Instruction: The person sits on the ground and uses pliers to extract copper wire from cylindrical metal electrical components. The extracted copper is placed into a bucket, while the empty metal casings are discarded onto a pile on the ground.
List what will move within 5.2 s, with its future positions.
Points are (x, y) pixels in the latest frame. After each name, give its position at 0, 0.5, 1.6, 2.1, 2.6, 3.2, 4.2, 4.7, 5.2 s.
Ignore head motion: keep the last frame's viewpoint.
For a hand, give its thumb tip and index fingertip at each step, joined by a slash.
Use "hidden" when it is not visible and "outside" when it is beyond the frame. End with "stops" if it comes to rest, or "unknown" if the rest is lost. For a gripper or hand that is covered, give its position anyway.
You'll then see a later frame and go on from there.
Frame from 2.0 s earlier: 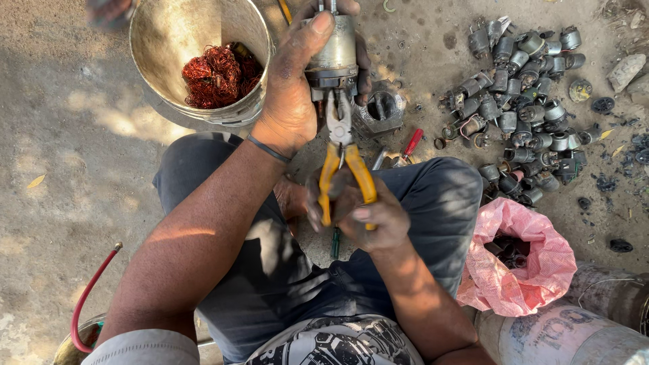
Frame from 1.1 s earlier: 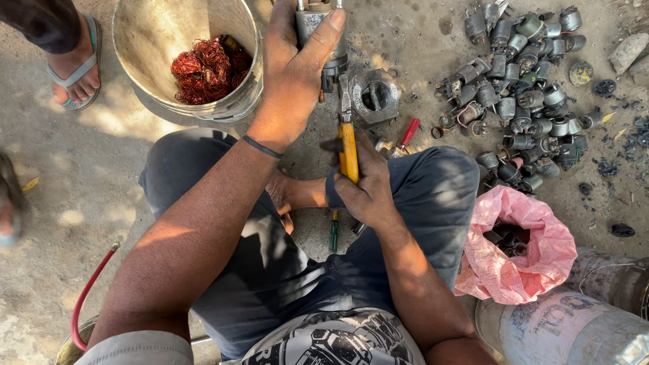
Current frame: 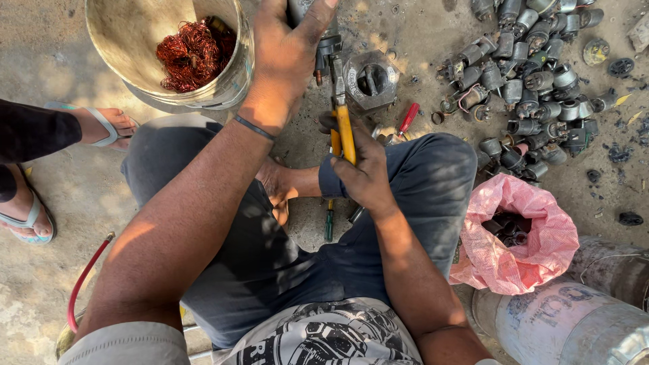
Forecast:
yellow-handled pliers: (342, 114) (340, 107) (347, 109) (347, 108) (347, 108) (337, 108) (337, 111) (345, 110) (343, 127)
cylindrical metal solenoid: (313, 18) (311, 19) (319, 27) (318, 31) (316, 33) (314, 36) (317, 31) (312, 27) (319, 39)
left hand: (329, 3)/(322, 10) (345, 11)/(327, 10) (343, 20)/(330, 15) (333, 19)/(324, 22) unknown
right hand: (335, 161)/(327, 118) (332, 151)/(340, 117) (339, 153)/(340, 124) (335, 150)/(339, 125) (337, 149)/(339, 122) (331, 148)/(333, 118) (334, 157)/(327, 119) (332, 147)/(336, 121) (335, 165)/(337, 136)

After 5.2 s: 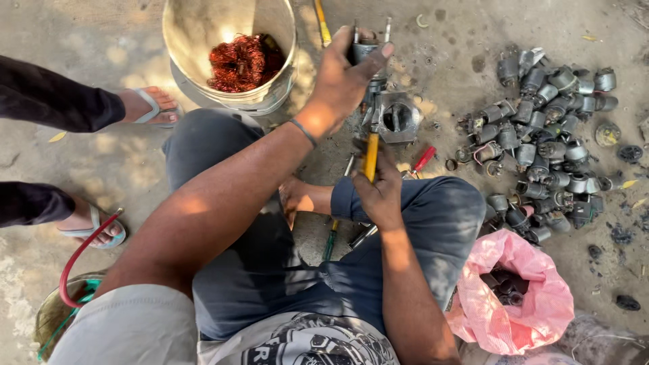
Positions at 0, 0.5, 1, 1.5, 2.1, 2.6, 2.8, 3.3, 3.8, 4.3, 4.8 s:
yellow-handled pliers: (372, 143) (367, 141) (369, 136) (362, 143) (374, 141) (362, 134) (365, 140) (368, 140) (368, 137) (368, 139) (369, 132)
left hand: (388, 51)/(372, 48) (381, 45)/(365, 44) (383, 46)/(367, 41) (386, 46)/(373, 39) (385, 46)/(373, 39) (391, 53)/(373, 34) (386, 49)/(374, 41) (385, 45)/(366, 43) (392, 54)/(377, 46) (384, 45)/(370, 44) (386, 46)/(363, 45)
right hand: (358, 177)/(365, 150) (352, 172)/(355, 149) (354, 170)/(350, 146) (353, 186)/(346, 148) (357, 177)/(356, 143) (352, 168)/(362, 143) (354, 177)/(351, 146) (355, 169)/(359, 142) (355, 169)/(355, 142) (351, 168)/(354, 142) (356, 165)/(364, 143)

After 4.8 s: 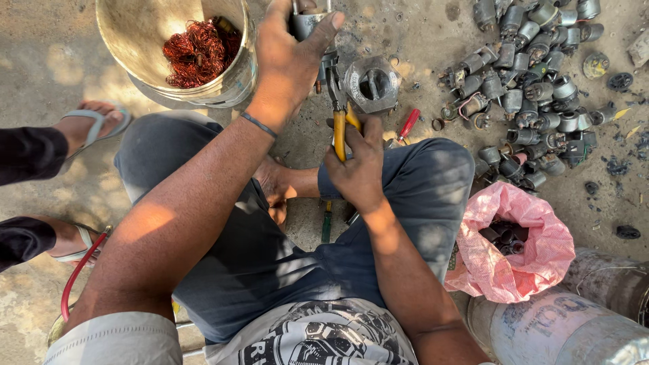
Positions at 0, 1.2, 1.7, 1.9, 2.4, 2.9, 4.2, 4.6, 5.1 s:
yellow-handled pliers: (343, 114) (343, 122) (340, 124) (340, 127) (339, 125) (335, 124) (342, 116) (322, 128) (322, 173)
cylindrical metal solenoid: (314, 33) (322, 38) (318, 36) (318, 39) (323, 44) (309, 39) (318, 33) (301, 31) (300, 24)
left hand: (341, 19)/(318, 21) (345, 25)/(329, 23) (339, 23)/(327, 18) (336, 24)/(329, 19) (339, 32)/(332, 24) (333, 25)/(317, 19) (344, 35)/(326, 18) (329, 35)/(293, 20) (317, 26)/outside
right hand: (335, 150)/(339, 126) (328, 158)/(329, 130) (328, 158)/(329, 129) (330, 166)/(324, 135) (327, 160)/(326, 134) (323, 157)/(332, 133) (331, 151)/(336, 131) (320, 156)/(319, 143) (328, 155)/(326, 160)

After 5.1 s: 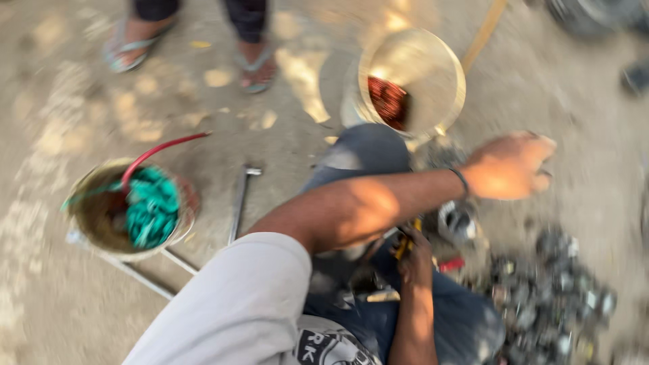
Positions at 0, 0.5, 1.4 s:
yellow-handled pliers: (407, 239) (402, 236) (392, 231)
red hose: (157, 149) (157, 149) (200, 98)
left hand: (553, 178)/(553, 149) (226, 141)/(223, 137) (204, 123)/(199, 131)
right hand: (410, 229)/(403, 230) (397, 226)/(409, 228) (509, 289)/(511, 286)

